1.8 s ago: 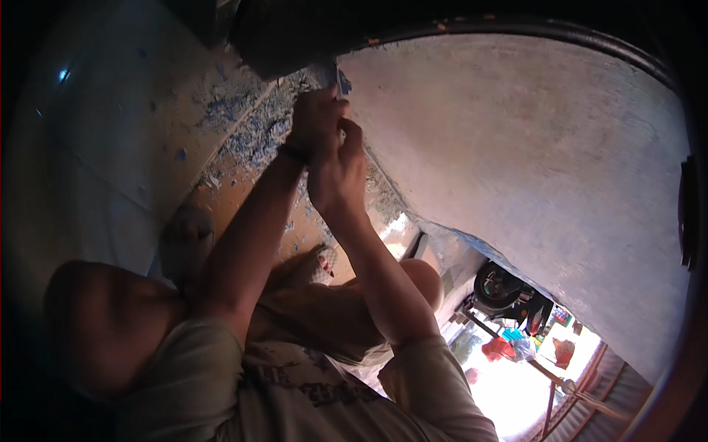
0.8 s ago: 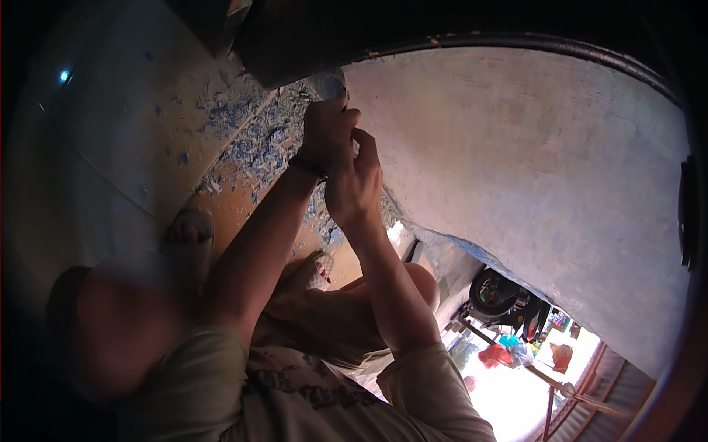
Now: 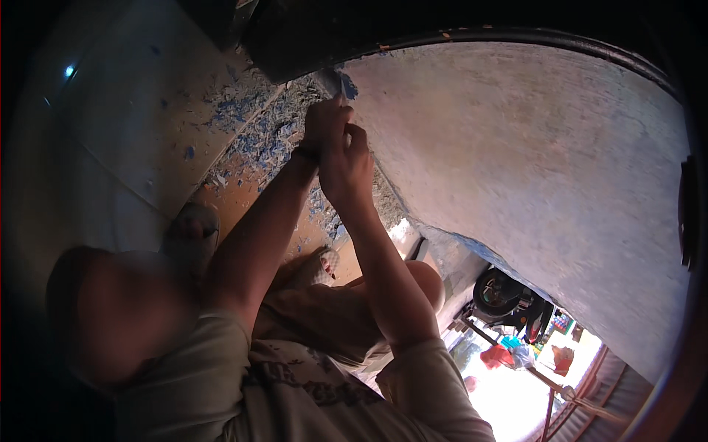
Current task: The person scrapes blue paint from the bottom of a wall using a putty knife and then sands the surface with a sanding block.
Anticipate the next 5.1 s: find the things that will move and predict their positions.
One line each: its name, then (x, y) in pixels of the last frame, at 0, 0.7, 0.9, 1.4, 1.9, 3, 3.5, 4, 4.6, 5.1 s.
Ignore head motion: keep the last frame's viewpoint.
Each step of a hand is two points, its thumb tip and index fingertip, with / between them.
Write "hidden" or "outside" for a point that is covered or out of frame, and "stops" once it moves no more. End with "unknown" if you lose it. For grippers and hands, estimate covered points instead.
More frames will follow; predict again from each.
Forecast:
putty knife with pale handle: (342, 102) (350, 113) (353, 116) (355, 117) (358, 119) hidden (354, 110) (348, 105) (350, 102) (338, 95)
left hand: (353, 118)/(344, 119) (369, 140)/(367, 113) (360, 133)/(359, 115) (360, 125)/(360, 116) (366, 131)/(366, 112) (356, 118)/(351, 113) (360, 119)/(349, 120) (359, 118)/(348, 120) (359, 121)/(347, 123) (351, 109)/(343, 112)
right hand: (335, 130)/(350, 121) (371, 161)/(368, 155) (363, 154)/(363, 147) (363, 153)/(358, 143) (365, 164)/(358, 155) (341, 154)/(346, 137) (356, 146)/(350, 139) (355, 146)/(349, 138) (351, 142)/(349, 137) (353, 139)/(348, 131)

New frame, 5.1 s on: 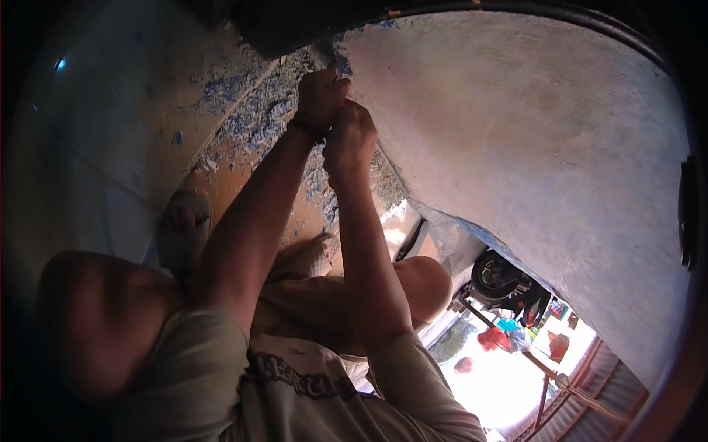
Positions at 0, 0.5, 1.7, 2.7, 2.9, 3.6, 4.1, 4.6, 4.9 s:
putty knife with pale handle: (337, 73) (354, 103) (364, 122) (358, 101) (357, 97) (350, 87) stops
left hand: (352, 87)/(342, 91) (358, 118)/(358, 105) (376, 131)/(366, 98) (367, 117)/(362, 111) (365, 117)/(362, 109) (358, 106)/(353, 103) (358, 104)/(355, 73) (357, 108)/(357, 91) (361, 104)/(361, 85)
right hand: (353, 119)/(348, 111) (353, 144)/(352, 138) (361, 161)/(360, 159) (363, 133)/(350, 148) (360, 133)/(348, 146) (352, 124)/(338, 139) (358, 122)/(340, 145) (354, 127)/(338, 145) (359, 133)/(346, 147)

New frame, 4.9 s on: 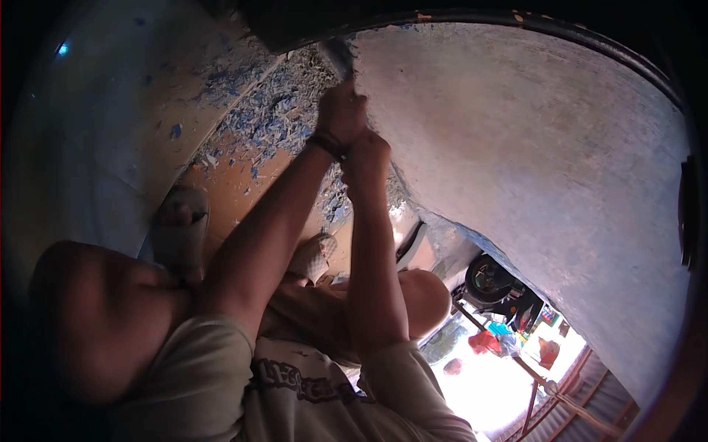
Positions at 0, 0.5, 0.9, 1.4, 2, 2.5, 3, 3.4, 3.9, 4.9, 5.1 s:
putty knife with pale handle: (352, 83) (352, 92) (346, 77) (356, 78) (343, 80) (355, 82) (341, 87) (360, 129) (338, 180) (288, 192) (288, 192)
long gray sanding block: hidden hidden hidden hidden hidden hidden hidden hidden hidden (356, 278) (395, 252)
left hand: (365, 102)/(366, 82) (367, 114)/(368, 93) (355, 106)/(362, 85) (354, 98)/(354, 88) (359, 101)/(354, 94) (364, 106)/(359, 98) (357, 110)/(355, 106) (333, 91)/(331, 99) (492, 104)/(503, 32) (292, 197)/(304, 185) (295, 199)/(301, 189)
right hand: (362, 132)/(347, 145) (363, 136)/(347, 150) (348, 124)/(339, 139) (341, 120)/(332, 137) (352, 120)/(350, 113) (359, 114)/(349, 102) (352, 115)/(351, 108) (370, 178)/(382, 149) (344, 218)/(356, 203) (351, 268)/(362, 280) (381, 241)/(389, 244)

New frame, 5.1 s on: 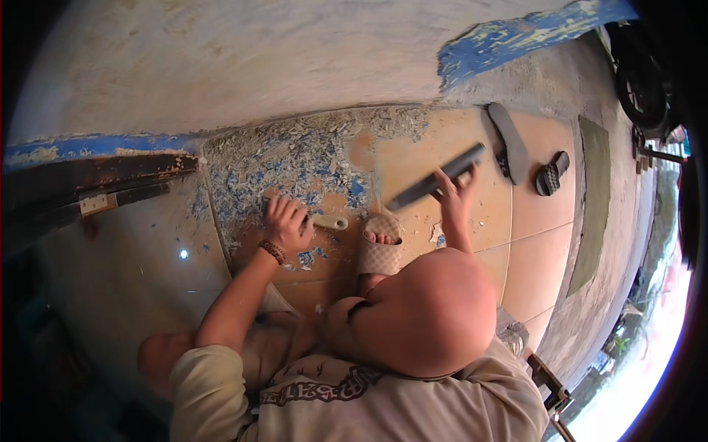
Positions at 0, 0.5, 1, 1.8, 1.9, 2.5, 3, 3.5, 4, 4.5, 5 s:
long gray sanding block: (436, 178) (304, 109) (438, 113) (328, 109) (292, 119) (244, 130) (240, 126) (195, 102) (79, 120) (83, 126) (83, 138)
left hand: (307, 216)/(305, 206) (225, 158)/(224, 151) (157, 240)/(150, 212) (218, 205)/(210, 190) (222, 202)/(215, 186) (216, 207)/(207, 191) (205, 210)/(195, 197) (178, 221)/(169, 205) (179, 229)/(169, 213) (181, 234)/(169, 219) (178, 238)/(167, 222)
right hand: (443, 173)/(471, 164) (319, 99)/(345, 108) (447, 95)/(452, 98) (342, 104)/(357, 106) (302, 112)/(327, 116) (253, 121)/(291, 121) (231, 122)/(270, 118) (193, 122)/(191, 107) (94, 145)/(86, 107) (103, 141)/(93, 112) (99, 144)/(92, 115)

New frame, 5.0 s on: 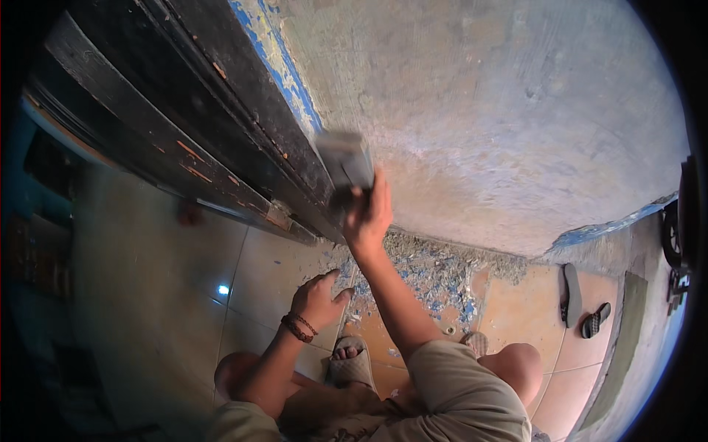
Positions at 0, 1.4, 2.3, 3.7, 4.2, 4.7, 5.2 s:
long gray sanding block: (347, 168) (324, 204) (360, 204) (349, 205) (327, 158) outside hidden
left hand: (352, 289)/(339, 272) (291, 236)/(284, 219) (303, 240)/(292, 218) (350, 241)/(287, 194) (331, 227)/(282, 194) (291, 193)/(253, 181) (313, 164)/(239, 157)
right hand: (357, 184)/(377, 163) (340, 211)/(350, 190) (369, 218)/(378, 202) (367, 227)/(373, 207) (349, 194)/(361, 167) (280, 31)/outside unknown

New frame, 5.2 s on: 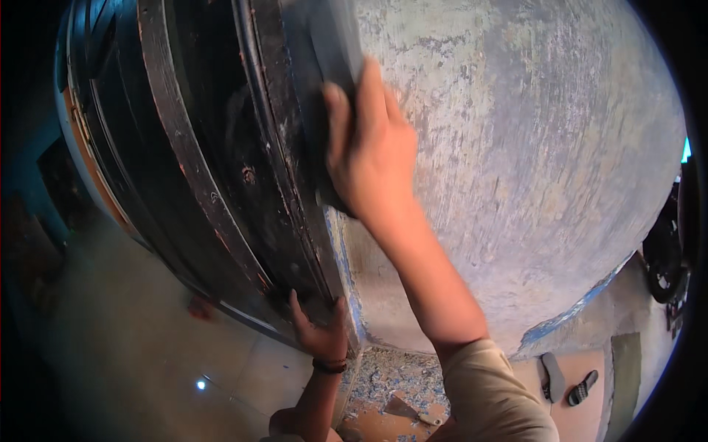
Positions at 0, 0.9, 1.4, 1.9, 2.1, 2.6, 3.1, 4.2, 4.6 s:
long gray sanding block: (330, 77) (326, 92) (335, 171) (356, 287) (360, 310) (353, 306) (352, 311) (359, 361) (370, 344)
left hand: (342, 303)/(292, 291) (346, 309)/(295, 289) (330, 322)/(294, 295) (311, 319)/(299, 293) (308, 323)/(303, 301) (462, 432)/(459, 432) (472, 441)/(482, 441) (391, 396)/(393, 395) (364, 363)/(365, 358)
right hand: (337, 117)/(368, 79) outside (332, 54)/(356, 49) (348, 241)/(370, 213) (361, 322)/(374, 305) (359, 327)/(370, 310) (355, 334)/(364, 313) (372, 371)/(374, 361) (380, 352)/(383, 342)

